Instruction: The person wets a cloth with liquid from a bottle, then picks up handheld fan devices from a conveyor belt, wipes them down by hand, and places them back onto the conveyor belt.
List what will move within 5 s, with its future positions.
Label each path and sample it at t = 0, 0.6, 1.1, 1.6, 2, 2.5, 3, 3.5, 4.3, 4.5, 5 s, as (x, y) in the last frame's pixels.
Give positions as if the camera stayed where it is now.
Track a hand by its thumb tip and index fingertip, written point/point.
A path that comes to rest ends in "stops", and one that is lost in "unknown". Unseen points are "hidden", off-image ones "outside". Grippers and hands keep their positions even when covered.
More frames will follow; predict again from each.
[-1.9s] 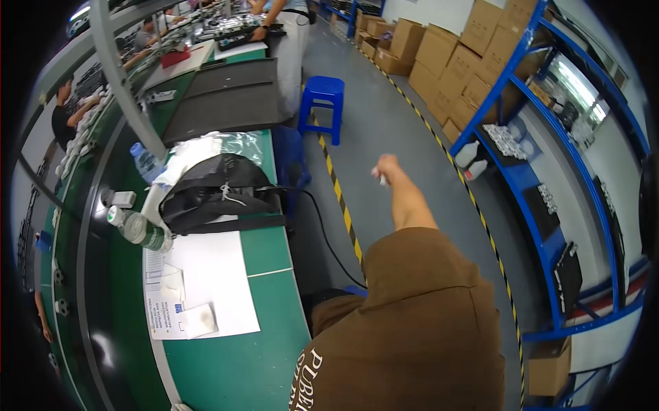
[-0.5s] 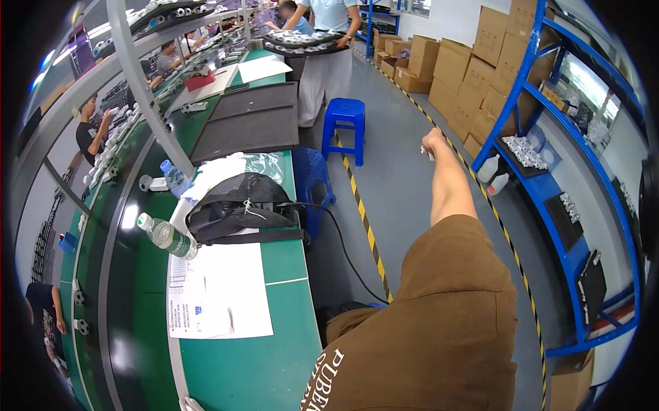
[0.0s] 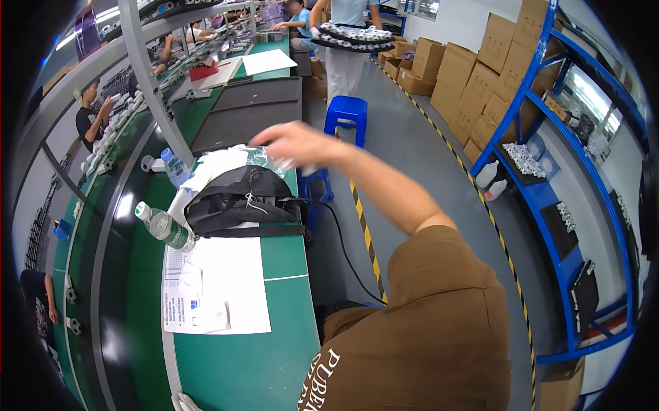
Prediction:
small white wiping cloth: (293, 164) outside hidden hidden hidden hidden (268, 405) (267, 406) (198, 388) (158, 410) (159, 398)
white soccer-ball handheld fan: hidden outside outside (138, 408) (164, 404) (184, 393) (192, 404) outside outside outside (197, 407)
left hand: (178, 394)/(173, 390) outside (145, 409)/outside (139, 401)/(142, 403) (169, 404)/(168, 398) (192, 403)/(193, 396) (192, 401)/(194, 407) (192, 403)/(196, 407) (193, 410)/(186, 403) (195, 409)/(190, 405) (200, 399)/(194, 400)
right hand: (267, 157)/(254, 148) outside outside outside outside outside (251, 410)/outside (250, 410)/outside (169, 382)/(170, 386) (143, 405)/(138, 407) (149, 403)/(152, 409)

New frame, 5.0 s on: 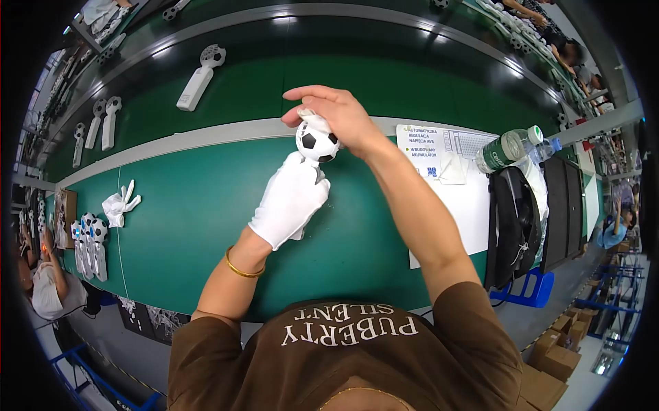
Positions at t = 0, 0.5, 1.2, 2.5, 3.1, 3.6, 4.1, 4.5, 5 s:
small white wiping cloth: (314, 120) (336, 131) (361, 134) (343, 150) hidden hidden hidden hidden hidden
white rectangular sponge pad: (426, 201) (426, 201) (426, 201) (426, 201) (426, 201) (411, 193) (377, 143) (378, 141) (398, 159)
white soccer-ball handheld fan: (309, 177) (340, 188) (327, 183) (339, 194) (346, 190) (355, 195) (352, 194) (356, 196) (384, 208)
left hand: (323, 183)/(316, 171) (348, 191)/(343, 184) (336, 186)/(327, 180) (351, 199)/(345, 193) (353, 196)/(344, 191) (357, 198)/(345, 194) (354, 199)/(344, 195) (355, 201)/(347, 195) (378, 207)/(376, 202)
right hand: (304, 103)/(287, 101) (317, 119)/(299, 123) (358, 102)/(345, 98) (348, 139)/(336, 134) (423, 145)/(419, 134) (414, 208)/(422, 183) (388, 168)/(381, 149) (396, 163)/(393, 142) (412, 149)/(397, 136)

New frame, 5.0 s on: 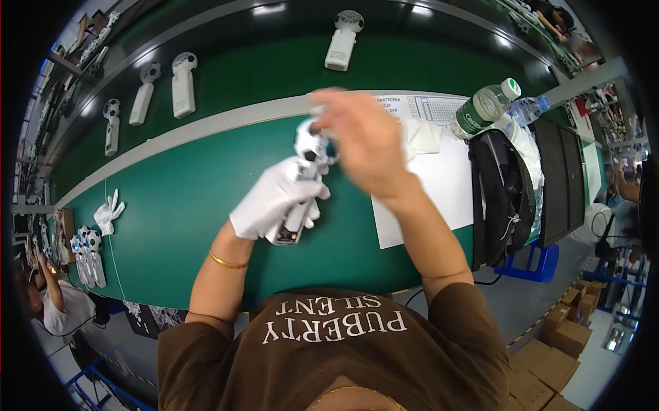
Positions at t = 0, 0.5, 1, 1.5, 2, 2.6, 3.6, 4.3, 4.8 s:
small white wiping cloth: hidden (303, 108) (331, 76) (357, 86) (383, 97) (292, 189) (248, 193) (235, 195) (233, 191)
white rectangular sponge pad: (366, 136) (383, 149) stops
white soccer-ball handheld fan: (304, 183) (274, 190) (322, 138) (281, 20) (248, 35) stops
white soccer-ball handheld fan: (343, 40) (343, 40) (343, 40) (394, 29) (338, 21) (204, 158) (153, 182) (145, 190) (164, 166)
white soccer-ball handheld fan: (183, 85) (183, 85) (183, 85) (183, 85) (216, 63) (148, 177) (103, 198) (91, 205) (125, 120)
left hand: (320, 184)/(323, 179) (301, 159)/(327, 173) (326, 134)/(328, 142) (301, 56)/(286, 34) (252, 61)/(235, 56) (192, 157)/(214, 137) (120, 181)/(175, 153) (119, 171)/(157, 161) (146, 103)/(149, 105)
right hand: (337, 115)/(316, 104) (320, 99)/(296, 78) (339, 53)/(323, 50) (381, 53)/(409, 58) (376, 43)/(352, 46) (261, 182)/(248, 147) (234, 148)/(214, 164) (220, 158)/(205, 173) (211, 152)/(213, 150)

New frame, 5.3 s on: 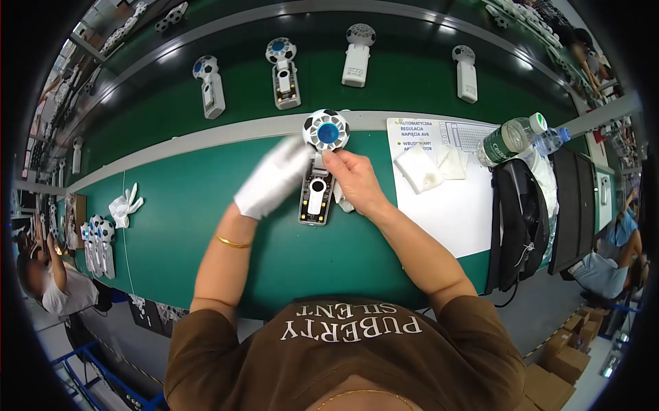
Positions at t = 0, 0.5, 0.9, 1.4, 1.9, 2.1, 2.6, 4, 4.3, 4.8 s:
small white wiping cloth: (343, 198) (373, 167) (364, 149) (352, 129) hidden hidden hidden (275, 132) (299, 92) (339, 69)
white soccer-ball handheld fan: (320, 167) (315, 209) (303, 219) (316, 204) (327, 221) (333, 213) (254, 71) (330, 41) stops
white soccer-ball handheld fan: (357, 55) (357, 55) (357, 55) (357, 55) (357, 55) (357, 55) (454, 62) (293, 196) (282, 186) (293, 179)
left hand: (307, 150)/(308, 142) (334, 199)/(337, 190) (329, 200)/(327, 197) (339, 207)/(330, 193) (339, 203)/(345, 201) (325, 175)/(350, 194) (269, 68)/(265, 70) (328, 178)/(328, 163) (297, 143)/(335, 160) (298, 125)/(344, 152)
right hand: (319, 158)/(312, 167) (373, 120)/(352, 126) (290, 143)/(282, 135) (338, 112)/(321, 104) (315, 139)/(296, 140) (332, 127)/(314, 108) (453, 63)/(463, 69) (275, 119)/(270, 115) (305, 77)/(280, 72) (345, 52)/(333, 47)

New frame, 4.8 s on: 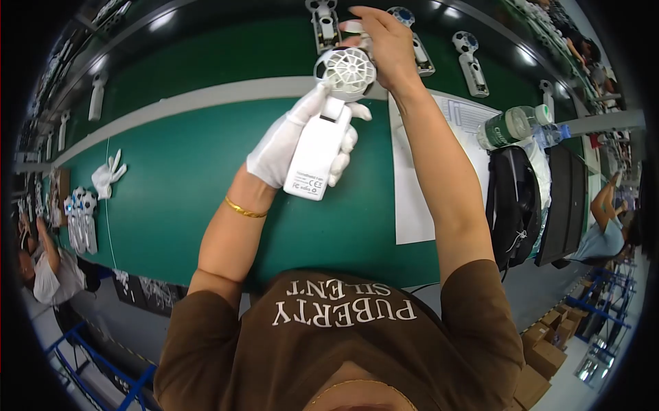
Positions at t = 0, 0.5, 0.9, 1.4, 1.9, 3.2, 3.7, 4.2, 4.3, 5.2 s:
small white wiping cloth: (357, 33) hidden hidden hidden hidden (348, 65) (344, 39) (327, 53) (325, 60) (313, 108)
white soccer-ball handheld fan: (327, 124) (250, 9) (407, 7) stops
white soccer-ball handheld fan: (471, 64) (484, 62) (472, 21) (292, 54) (304, 100) (321, 125) (322, 116) (308, 116) (313, 107) (336, 20)
white soccer-ball handheld fan: (97, 96) (97, 96) (97, 96) (97, 96) (97, 96) (97, 96) (97, 96) (97, 96) (97, 96) (185, 37)
left hand: (317, 80)/(363, 112) (246, 33)/(232, 22) (259, 45)/(243, 29) (333, 118)/(310, 49) (340, 130)/(332, 94) (328, 97)/(360, 117) (309, 88)/(356, 116) (314, 84)/(354, 105) (315, 78)/(351, 99) (211, 45)/(200, 43)
right hand: (367, 17)/(354, 12) (480, 62)/(483, 62) (460, 26)/(475, 25) (314, 95)/(310, 62) (326, 109)/(329, 93) (346, 32)/(324, 14) (340, 33)/(311, 26) (352, 33)/(337, 21) (368, 40)/(356, 31) (315, 89)/(308, 87)

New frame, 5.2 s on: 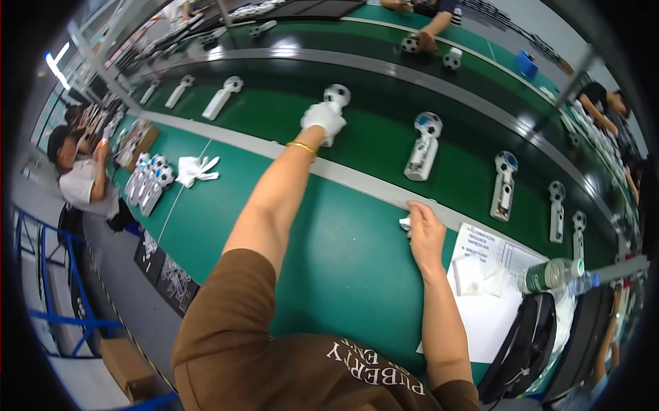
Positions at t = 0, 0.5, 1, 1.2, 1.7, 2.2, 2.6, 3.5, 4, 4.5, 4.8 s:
small white wiping cloth: (406, 224) (406, 223) (405, 222) (411, 221) (423, 214) (440, 205) hidden hidden (440, 238) (405, 232) (409, 232)
white soccer-ball handheld fan: (331, 113) (367, 165) (374, 199) (382, 208) (398, 249) (417, 264) (407, 262) (413, 240) (415, 167) (413, 137) (413, 137)
white soccer-ball handheld fan: (221, 98) (221, 98) (221, 98) (221, 98) (221, 98) (221, 98) (221, 98) (221, 98) (221, 98) (325, 121) (343, 126)
left hand: (340, 123)/(330, 115) (354, 134)/(390, 150) (367, 164)/(398, 186) (395, 193)/(400, 199) (421, 247)/(416, 221) (423, 255)/(431, 261) (417, 222)/(429, 249) (401, 199)/(427, 216) (430, 150)/(424, 166) (361, 119)/(347, 94) (349, 131)/(338, 122)
right hand: (413, 210)/(408, 205) (414, 208)/(408, 203) (414, 210)/(408, 204) (419, 207)/(414, 202) (417, 200)/(410, 189) (437, 191)/(414, 176) (435, 197)/(427, 177) (390, 237)/(374, 225) (460, 207)/(456, 196) (399, 224)/(396, 216) (401, 222)/(397, 216)

